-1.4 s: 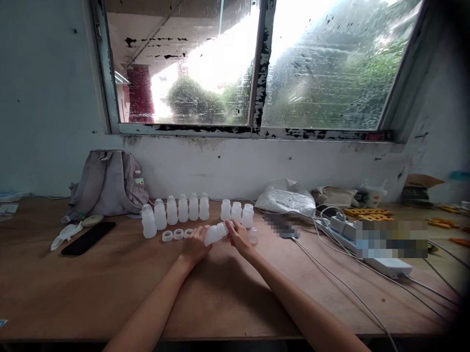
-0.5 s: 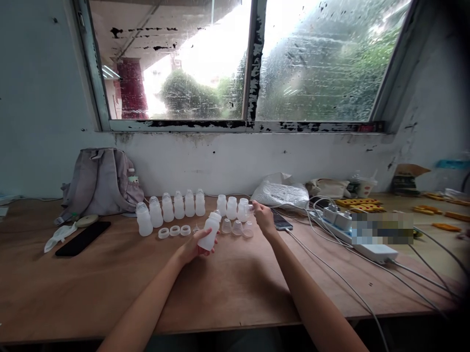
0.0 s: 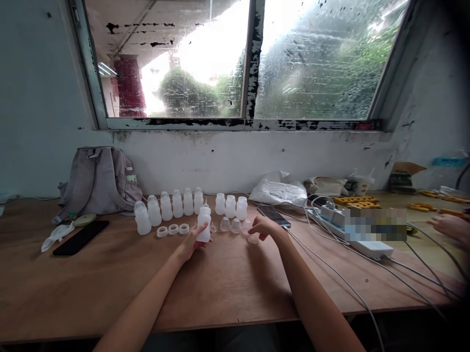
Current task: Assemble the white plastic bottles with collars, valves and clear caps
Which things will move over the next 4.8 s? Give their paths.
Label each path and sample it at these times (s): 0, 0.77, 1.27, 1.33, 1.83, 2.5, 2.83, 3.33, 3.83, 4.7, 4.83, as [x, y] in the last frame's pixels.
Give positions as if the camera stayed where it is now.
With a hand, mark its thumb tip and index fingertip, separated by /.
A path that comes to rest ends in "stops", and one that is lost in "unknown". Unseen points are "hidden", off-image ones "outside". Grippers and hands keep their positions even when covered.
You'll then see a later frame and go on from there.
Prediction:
white plastic bottle: [203, 226] [205, 227] [206, 227] [207, 227] [214, 232] [211, 236] [204, 239] stops
white collar ring: [205, 212] [207, 213] [208, 213] [209, 214] [223, 224] [223, 220] [217, 228] [217, 236] [219, 233] stops
clear nipple valve: [206, 204] [208, 205] [210, 205] [212, 207] [218, 210] [226, 214] [222, 224] [222, 233] [223, 230] stops
left hand: [207, 223]/[210, 225] [209, 224]/[211, 227] [211, 226]/[211, 228] [214, 229]/[210, 226] [217, 238]/[212, 223] [212, 229]/[222, 237] [207, 231]/[210, 238] [204, 231]/[208, 247] [207, 232]/[212, 246] [210, 237]/[213, 244] [210, 237]/[213, 242]
right hand: [249, 234]/[253, 231] [245, 236]/[246, 226] [246, 234]/[247, 225] [245, 231]/[246, 222] [223, 219]/[222, 221] [222, 215]/[220, 218] [223, 217]/[221, 224] [219, 240]/[214, 233] [225, 226]/[224, 233] [225, 231]/[221, 222] [225, 224]/[222, 219]

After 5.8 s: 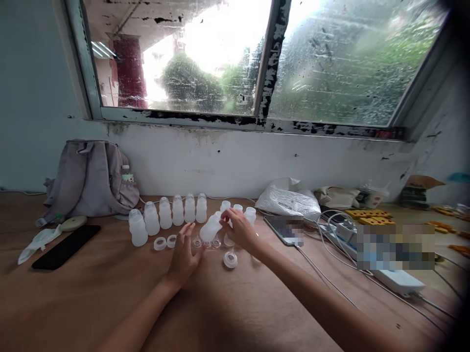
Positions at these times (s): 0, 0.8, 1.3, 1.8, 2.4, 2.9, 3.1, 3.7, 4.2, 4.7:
white plastic bottle: [211, 228] [213, 212] stops
white plastic bottle: [201, 209] [201, 209] [201, 209] [201, 209] [201, 209] [201, 209] [201, 209] [204, 212] [212, 254] [214, 255]
clear dome cap: [201, 198] [201, 198] [201, 198] [201, 198] [201, 198] [201, 198] [201, 198] [204, 200] [217, 243] [219, 248]
white collar ring: [230, 261] [230, 261] [225, 263] [205, 256] [164, 260] [159, 255] stops
clear nipple valve: [231, 257] [231, 257] [225, 259] [207, 251] [202, 254] [199, 251] stops
left hand: [203, 245]/[197, 225] [189, 240]/[194, 233] [208, 258]/[212, 247] [210, 264]/[214, 242] [165, 267]/[166, 249] [163, 258]/[166, 247] [178, 245]/[182, 236] [209, 204]/[207, 200] [220, 251]/[215, 235] [225, 257]/[223, 244]
right hand: [222, 220]/[222, 221] [215, 204]/[214, 201] [220, 259]/[226, 255] [207, 253]/[210, 255] [206, 258]/[199, 251] [204, 253]/[199, 245] [210, 248]/[206, 243] [229, 245]/[225, 241] [235, 235]/[232, 233] [227, 246]/[221, 236]

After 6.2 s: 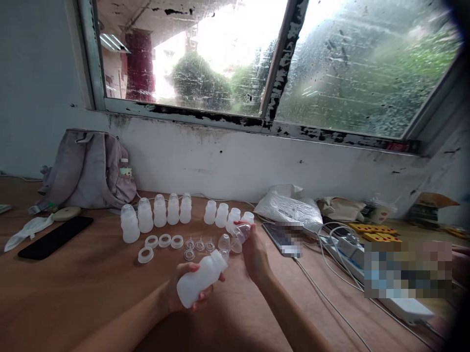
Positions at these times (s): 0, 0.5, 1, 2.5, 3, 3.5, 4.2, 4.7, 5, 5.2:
white plastic bottle: [200, 280] [200, 266] [205, 272] [201, 279] [210, 279] [209, 264] [200, 213] stops
clear dome cap: [242, 233] [238, 250] [238, 258] hidden [239, 258] stops
white collar ring: [218, 260] [211, 246] [216, 251] [217, 253] [229, 242] [233, 241] [221, 263] [211, 274] stops
clear nipple valve: [224, 252] [216, 237] [222, 242] [223, 244] [235, 237] [240, 236] [223, 256] [212, 269] stops
left hand: [198, 263]/[222, 277] [200, 253]/[217, 255] [206, 260]/[220, 262] [200, 263]/[219, 282] [214, 272]/[222, 264] [216, 275]/[213, 251] [205, 217]/[202, 206] [203, 213]/[201, 202] [204, 214]/[201, 203] [205, 211]/[202, 199]
right hand: [251, 226]/[237, 224] [235, 247]/[234, 245] [237, 252]/[237, 250] [229, 235]/[226, 242] [239, 230]/[236, 228] [242, 230]/[240, 228] [224, 247]/[218, 249] [211, 266]/[210, 258] [208, 274]/[209, 264] [211, 270]/[209, 266]

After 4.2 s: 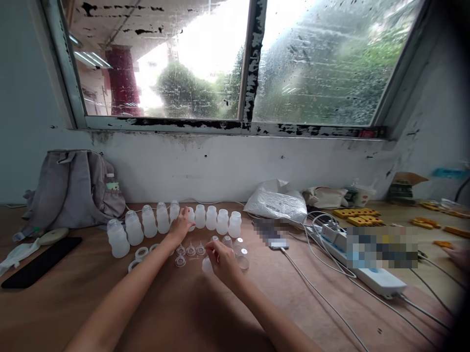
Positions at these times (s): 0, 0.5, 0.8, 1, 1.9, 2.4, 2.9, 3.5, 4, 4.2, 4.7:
white collar ring: [208, 265] [199, 278] [199, 277] [198, 276] [191, 274] [179, 279] [151, 266] stops
clear nipple valve: [209, 258] [201, 272] [200, 273] [200, 272] [196, 268] [195, 262] [193, 262] stops
left hand: [194, 222]/[190, 212] [193, 218]/[189, 208] [193, 219]/[190, 208] [194, 217]/[190, 204] [189, 280]/[194, 272] [174, 285]/[177, 282] [148, 272]/[149, 268] [152, 269]/[152, 253] [165, 234]/[167, 222] [174, 210]/[174, 201] [179, 216]/[177, 207]
right hand: [210, 250]/[206, 252] [200, 270]/[199, 262] [198, 278]/[199, 268] [201, 274]/[199, 269] [201, 273]/[192, 265] [198, 266]/[196, 262] [198, 265]/[195, 257] [200, 267]/[195, 261] [201, 266]/[195, 262] stops

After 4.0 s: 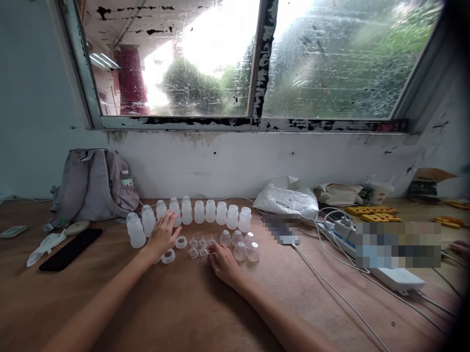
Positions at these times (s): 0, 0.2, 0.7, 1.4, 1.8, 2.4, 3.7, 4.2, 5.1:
white plastic bottle: [187, 211] [187, 212] [189, 215] [201, 262] [210, 267] [205, 269] [204, 252] [204, 255] [205, 287]
clear dome cap: [186, 199] [187, 200] [189, 205] [206, 246] [219, 241] [221, 239] [233, 236] [227, 250] [227, 251]
white collar ring: hidden hidden hidden [204, 251] [216, 248] [217, 247] [208, 239] [209, 242] [219, 262]
clear nipple valve: hidden hidden hidden hidden hidden hidden [212, 231] [213, 233] [224, 254]
left hand: [180, 227]/[181, 216] [187, 205]/[187, 196] [192, 211]/[190, 202] [205, 255]/[204, 242] [217, 270]/[217, 262] [204, 253]/[224, 266] [209, 261]/[204, 245] [209, 263]/[204, 248] [208, 270]/[225, 281]
right hand: [214, 258]/[208, 254] [215, 258]/[209, 254] [216, 257]/[210, 254] [222, 244]/[214, 240] [217, 241]/[216, 245] [225, 234]/[217, 232] [232, 231]/[234, 224] [226, 250]/[226, 242] [214, 252]/[216, 262]

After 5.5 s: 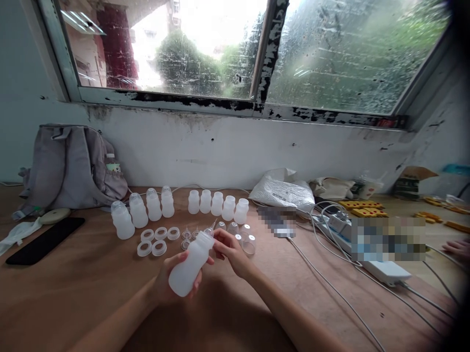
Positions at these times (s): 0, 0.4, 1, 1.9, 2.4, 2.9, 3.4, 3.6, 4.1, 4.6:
white plastic bottle: [189, 267] [197, 270] [204, 261] [180, 205] stops
white collar ring: [206, 240] [212, 243] [218, 232] [198, 271] [199, 270] [199, 266] [197, 265] [195, 262] [191, 262] [176, 252]
clear nipple valve: [212, 230] [219, 236] [225, 228] [200, 265] [202, 265] [200, 259] [198, 258] [198, 258] [206, 251] [205, 253]
left hand: [188, 249]/[211, 257] [198, 255]/[216, 268] [209, 271]/[204, 241] [184, 207]/[184, 198] [185, 205]/[185, 192] [194, 246]/[200, 242] [194, 263]/[199, 255] [198, 270]/[199, 258] [193, 269]/[191, 259] [179, 256]/[174, 255]
right hand: [214, 239]/[212, 239] [220, 231]/[219, 238] [229, 223]/[223, 221] [201, 264]/[198, 265] [198, 272]/[198, 262] [199, 265]/[198, 262] [203, 261]/[197, 257] [206, 263]/[199, 256] [209, 256]/[204, 250] [209, 253]/[205, 247]

